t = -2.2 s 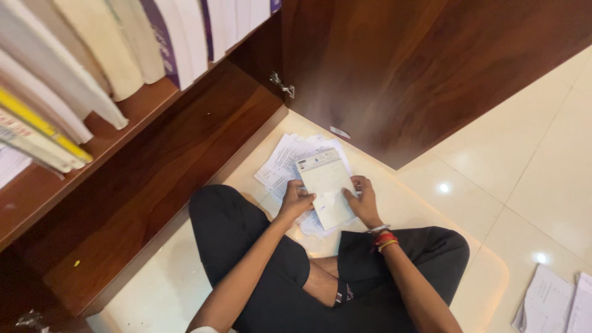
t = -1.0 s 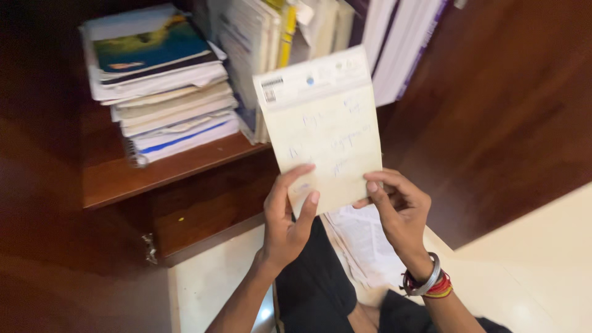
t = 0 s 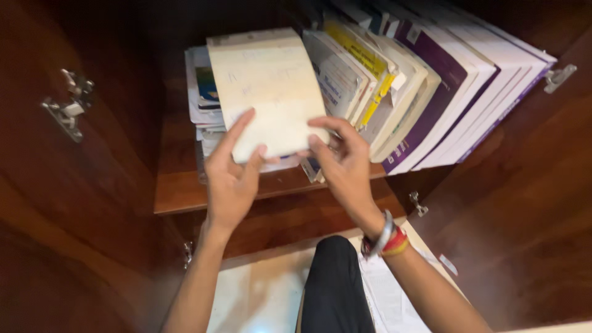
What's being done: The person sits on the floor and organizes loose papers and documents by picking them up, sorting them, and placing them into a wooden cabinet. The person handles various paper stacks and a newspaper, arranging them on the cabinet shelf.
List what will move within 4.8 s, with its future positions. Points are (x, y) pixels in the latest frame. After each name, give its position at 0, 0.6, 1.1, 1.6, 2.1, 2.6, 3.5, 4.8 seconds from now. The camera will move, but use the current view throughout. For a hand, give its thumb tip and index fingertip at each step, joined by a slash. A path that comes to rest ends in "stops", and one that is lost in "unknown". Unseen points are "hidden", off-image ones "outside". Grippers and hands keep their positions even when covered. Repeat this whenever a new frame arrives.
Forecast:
cream notepad: (268, 95) (239, 70) (305, 83) (305, 83) (305, 83) (305, 83) (305, 83) hidden
small printed booklet: hidden hidden hidden (439, 282) (439, 275) (426, 277) (446, 249) (231, 76)
left hand: (263, 147)/(251, 112) (227, 91)/(214, 72) (378, 213)/(377, 203) (424, 253)/(424, 239) (420, 276)/(419, 270) (420, 272)/(410, 251) (431, 259)/(438, 239) (232, 100)/(207, 76)
right hand: (311, 138)/(312, 119) (269, 128)/(272, 94) (391, 209)/(386, 194) (455, 296)/(457, 288) (454, 275)/(449, 273) (445, 286)/(441, 278) (471, 259)/(474, 245) (265, 107)/(263, 77)

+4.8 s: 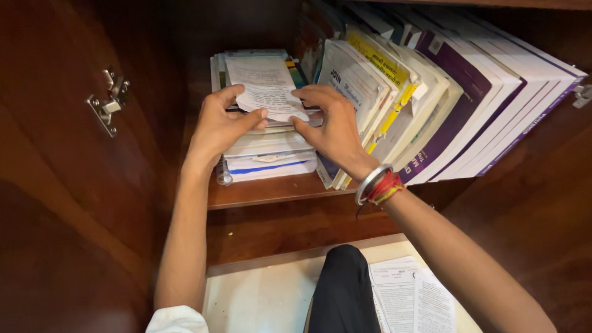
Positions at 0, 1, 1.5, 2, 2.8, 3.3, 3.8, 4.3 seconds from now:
small printed booklet: (264, 88) (259, 71) (259, 71) (259, 71) (259, 71) (259, 71) (259, 71) hidden
small printed booklet: (433, 305) (433, 305) (433, 305) (453, 321) (447, 313) (458, 285) (413, 216) (286, 113)
left hand: (264, 111)/(243, 87) (264, 130)/(242, 98) (422, 226)/(428, 187) outside/(426, 304) (430, 326)/(423, 314) (428, 307)/(430, 267) (383, 261)/(388, 228) (258, 164)/(248, 132)
right hand: (294, 119)/(295, 92) (319, 114)/(304, 90) (489, 222)/(494, 199) outside/(478, 329) outside (470, 319)/(483, 314) (427, 257)/(432, 240) (325, 156)/(321, 135)

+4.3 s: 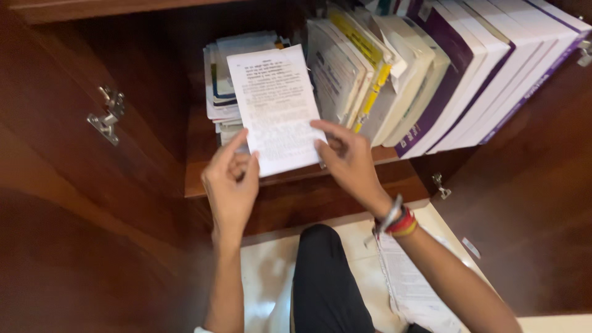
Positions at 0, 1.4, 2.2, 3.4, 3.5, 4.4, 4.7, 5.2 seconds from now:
small printed booklet: (277, 109) (263, 58) stops
exam booklet marked C: (412, 282) (412, 282) (412, 282) (424, 270) (423, 270) (424, 254) (431, 241) (423, 205)
left hand: (256, 155)/(245, 128) (281, 101)/(284, 91) (418, 247)/(420, 242) (397, 270)/(393, 265) (399, 264)/(396, 259) (416, 244)/(415, 235) (412, 226)/(409, 203) (385, 232)/(391, 213)
right hand: (316, 144)/(312, 124) (324, 115)/(316, 91) (466, 272)/(463, 258) (447, 284)/(449, 281) (450, 282)/(453, 280) (449, 279)/(458, 264) (444, 263)/(468, 242) (454, 218)/(457, 203)

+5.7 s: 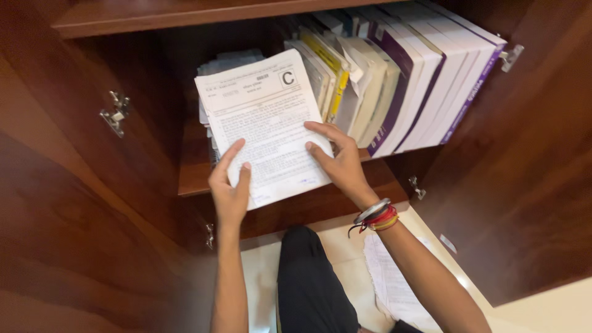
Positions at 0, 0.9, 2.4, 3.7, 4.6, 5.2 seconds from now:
exam booklet marked C: (266, 130) (243, 63) hidden hidden (224, 63) (224, 63)
exam booklet marked A: (402, 282) (402, 282) (402, 282) (405, 261) (347, 193) (249, 113)
left hand: (248, 164)/(242, 142) (211, 84)/(206, 69) (397, 279)/(395, 264) (388, 261)/(381, 244) (326, 205)/(324, 186) (218, 125)/(212, 107)
right hand: (307, 146)/(306, 125) (272, 77)/(279, 68) (446, 299)/(455, 291) (435, 284)/(435, 277) (387, 217)/(383, 199) (294, 137)/(291, 115)

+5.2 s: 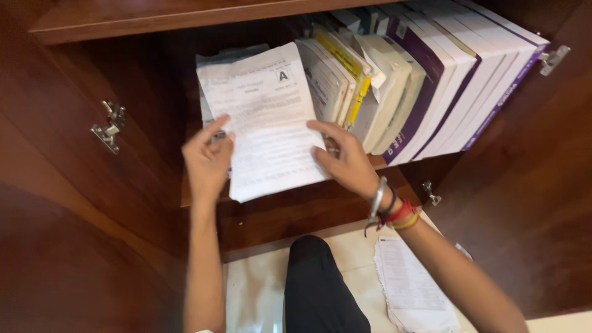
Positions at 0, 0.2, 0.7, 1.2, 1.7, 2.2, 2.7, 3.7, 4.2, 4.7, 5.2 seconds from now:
exam booklet marked A: (265, 122) (253, 104) (251, 88) (250, 74) (241, 73) stops
two-column printed pages: (412, 282) (412, 282) (412, 282) (412, 282) (412, 282) (412, 282) (414, 275) (412, 272) (375, 239) (306, 197) (237, 118)
handwritten notebook sheet: hidden hidden hidden hidden hidden hidden hidden hidden hidden (357, 245) (346, 231)
left hand: (232, 138)/(227, 117) (216, 101)/(212, 84) (224, 76)/(216, 64) (224, 74)/(221, 61) (363, 208)/(370, 198) (391, 291)/(393, 282) (387, 297)/(390, 282) (388, 271)/(394, 259) (348, 245)/(353, 226) (274, 219)/(266, 188) (207, 132)/(193, 109)
right hand: (316, 153)/(312, 128) (289, 119)/(290, 95) (280, 92)/(285, 85) (291, 99)/(287, 82) (462, 216)/(458, 203) (463, 309)/(463, 298) (441, 292)/(448, 293) (441, 294)/(449, 284) (403, 249)/(401, 233) (348, 207)/(343, 178) (296, 135)/(289, 126)

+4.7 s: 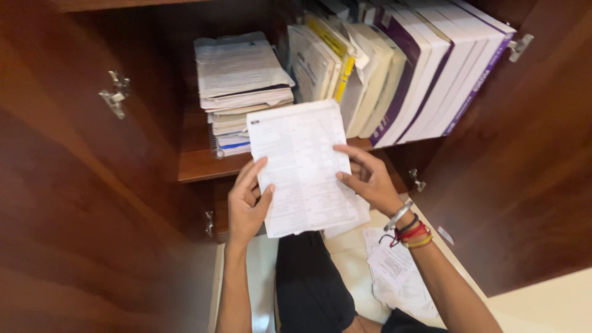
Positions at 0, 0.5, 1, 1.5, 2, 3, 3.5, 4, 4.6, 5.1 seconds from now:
two-column printed pages: (302, 168) (240, 100) (237, 56) (238, 52) (250, 74) (250, 74) (250, 74) (250, 74) hidden hidden
handwritten notebook sheet: (350, 222) (339, 210) (339, 210) (339, 210) (339, 210) (357, 222) (363, 205) (411, 230) (413, 264) (409, 264)
left hand: (273, 187)/(265, 159) (212, 111)/(199, 91) (212, 57)/(204, 44) (215, 45)/(205, 41) (187, 57)/(186, 46) (348, 232)/(341, 224) (352, 219)/(349, 203) (387, 236)/(395, 220) (388, 252)/(386, 237) (384, 255)/(383, 240)
right hand: (339, 176)/(334, 151) (292, 113)/(285, 106) (266, 66)/(269, 64) (266, 61)/(274, 55) (289, 103)/(288, 84) (374, 229)/(373, 220) (377, 229)/(378, 219) (414, 249)/(423, 240) (428, 269)/(428, 272) (418, 268)/(432, 277)

